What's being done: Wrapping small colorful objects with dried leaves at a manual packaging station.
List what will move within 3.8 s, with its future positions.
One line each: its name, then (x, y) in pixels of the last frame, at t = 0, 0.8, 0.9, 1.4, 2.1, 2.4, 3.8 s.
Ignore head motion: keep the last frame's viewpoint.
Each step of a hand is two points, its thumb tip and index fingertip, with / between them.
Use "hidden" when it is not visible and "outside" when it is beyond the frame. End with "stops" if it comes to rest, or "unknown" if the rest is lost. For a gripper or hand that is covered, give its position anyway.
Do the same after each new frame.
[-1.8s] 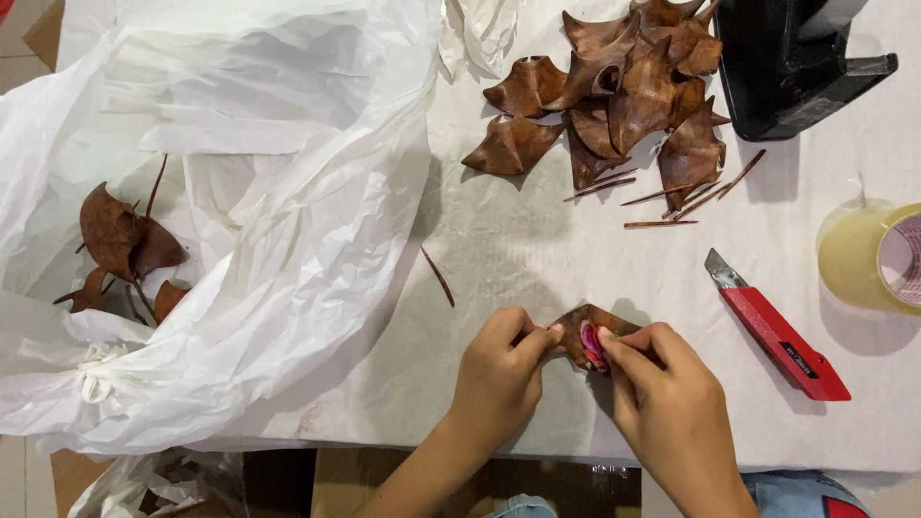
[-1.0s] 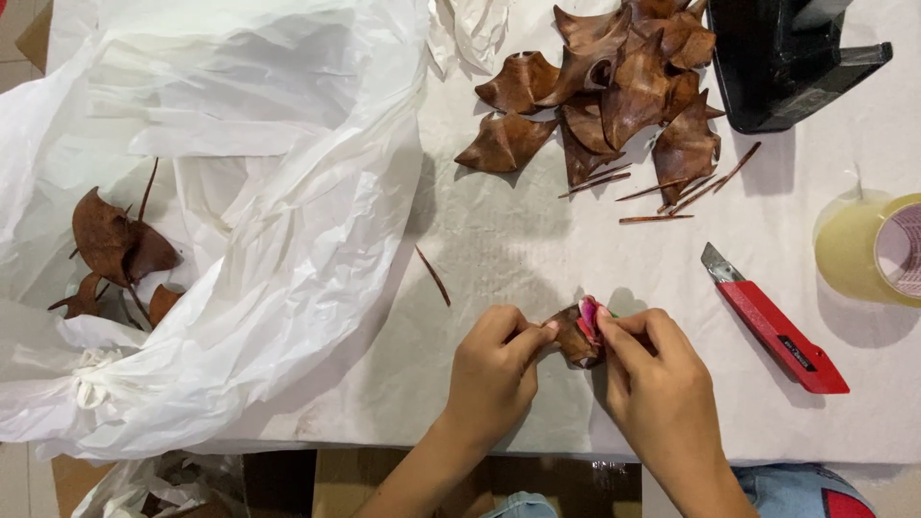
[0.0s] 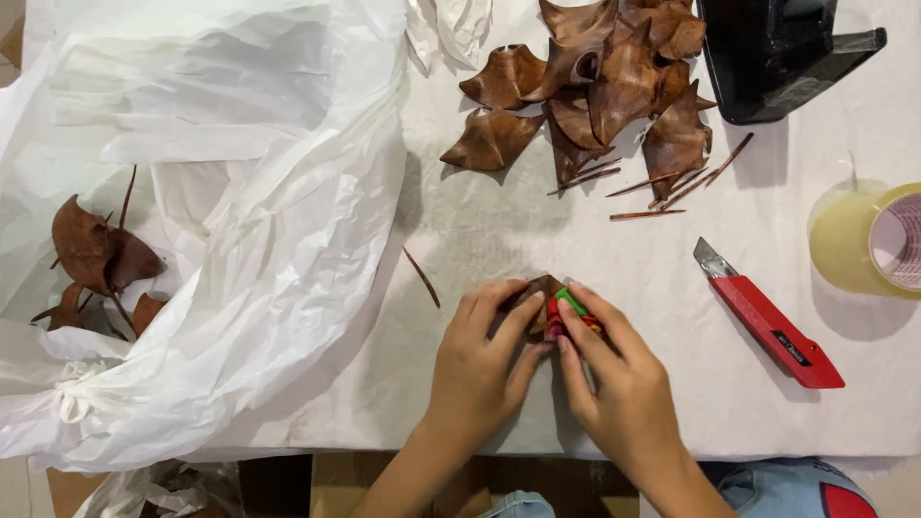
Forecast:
small folded red, green and pink piece: (566, 314) (555, 292) (558, 307) (552, 288) (559, 296) (562, 311) (574, 309)
right hand: (563, 339)/(558, 302) (565, 298)/(555, 288) (576, 318)/(558, 302) (571, 292)/(557, 281) (570, 302)/(568, 288) (569, 318)/(565, 310) (591, 321)/(581, 313)

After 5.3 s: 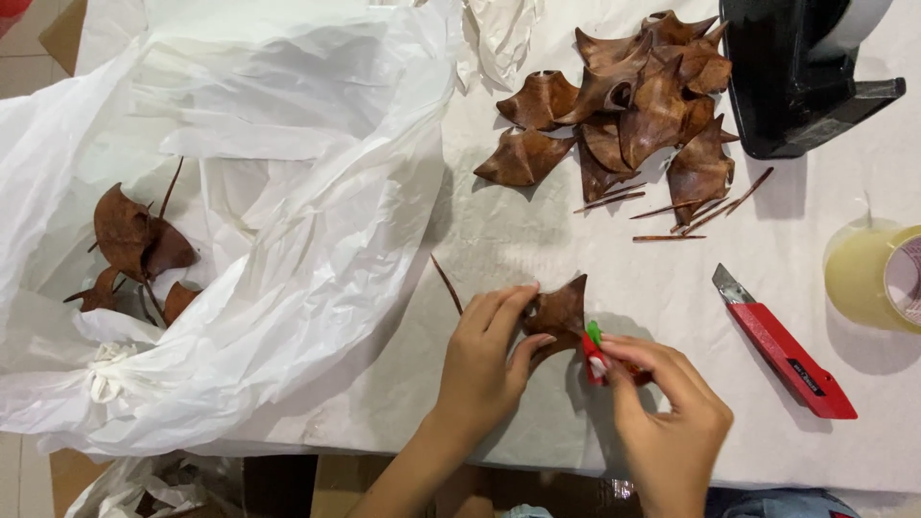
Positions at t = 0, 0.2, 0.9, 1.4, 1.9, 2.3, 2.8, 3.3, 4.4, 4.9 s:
small folded red, green and pink piece: (596, 353) (574, 341) (581, 322) (587, 310) (564, 309) (557, 291) (563, 309) (596, 289) (586, 302) (585, 313)
left hand: (548, 333)/(536, 289) (540, 327)/(548, 292) (535, 326)/(548, 291) (536, 326)/(549, 293) (531, 328)/(542, 281) (535, 327)/(555, 289) stops
right hand: (610, 356)/(601, 344) (578, 339)/(572, 331) (591, 323)/(577, 312) (580, 312)/(577, 304) (576, 322)/(566, 320) (569, 302)/(560, 297) (576, 326)/(568, 324) (607, 302)/(600, 289) (601, 312)/(589, 298) (598, 319)/(588, 306)

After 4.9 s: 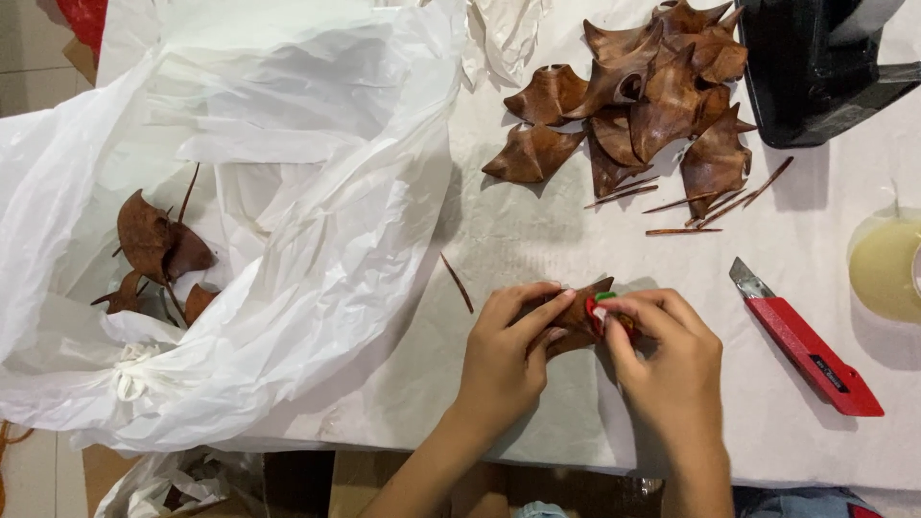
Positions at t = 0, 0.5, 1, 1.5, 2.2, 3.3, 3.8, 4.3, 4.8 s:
brown pointed dried-leaf piece: (576, 319) (574, 315) (574, 320) (573, 313) (572, 317) (568, 161) (557, 136) (549, 185) (558, 196)
small folded red, green and pink piece: (599, 311) (593, 317) (595, 291) (585, 321) (591, 285) (641, 124) (619, 129) (597, 205) (603, 218)
left hand: (551, 324)/(572, 292) (547, 324)/(569, 290) (553, 324)/(571, 291) (554, 324)/(570, 290) (570, 325)/(568, 291) (568, 157)/(565, 127) (562, 150)/(557, 111) (559, 188)/(556, 165) (550, 179)/(556, 198)
right hand: (612, 316)/(601, 303) (604, 326)/(595, 317) (604, 298)/(598, 288) (603, 324)/(590, 317) (607, 285)/(598, 277) (620, 120)/(642, 106) (613, 165)/(602, 158) (595, 208)/(606, 193) (597, 219)/(604, 210)

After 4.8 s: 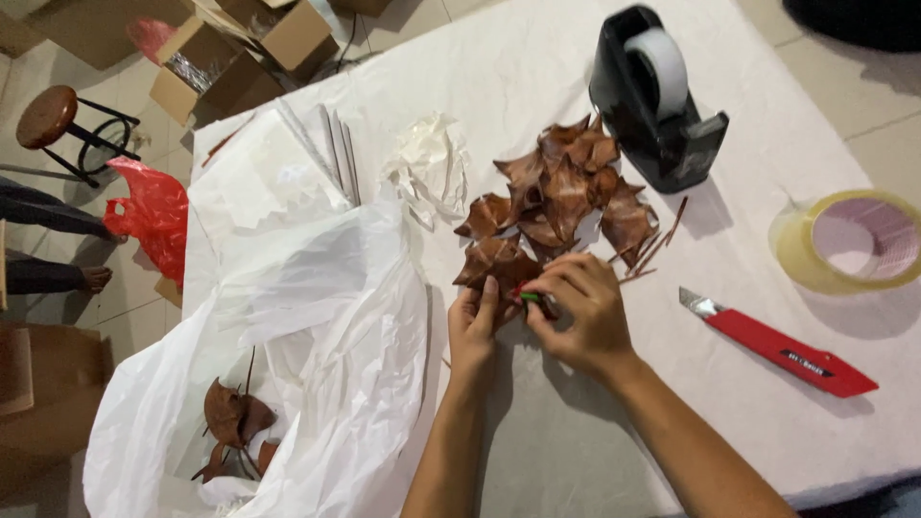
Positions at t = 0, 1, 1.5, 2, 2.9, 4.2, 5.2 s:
brown pointed dried-leaf piece: (504, 288) (513, 296) (524, 294) (501, 302) (507, 287) (520, 292) (527, 298)
small folded red, green and pink piece: (531, 296) (527, 296) (550, 268) (516, 298) (542, 280) (550, 280) (557, 274)
left hand: (491, 278)/(505, 290) (503, 283)/(513, 293) (511, 282)/(520, 293) (487, 282)/(498, 287) (495, 279)/(502, 279) (529, 290)/(519, 280) (501, 282)/(536, 297)
right hand: (529, 298)/(527, 291) (531, 300)/(527, 294) (556, 274)/(550, 267) (522, 309)/(516, 306) (524, 283)/(536, 263) (540, 268)/(545, 282) (543, 269)/(566, 257)

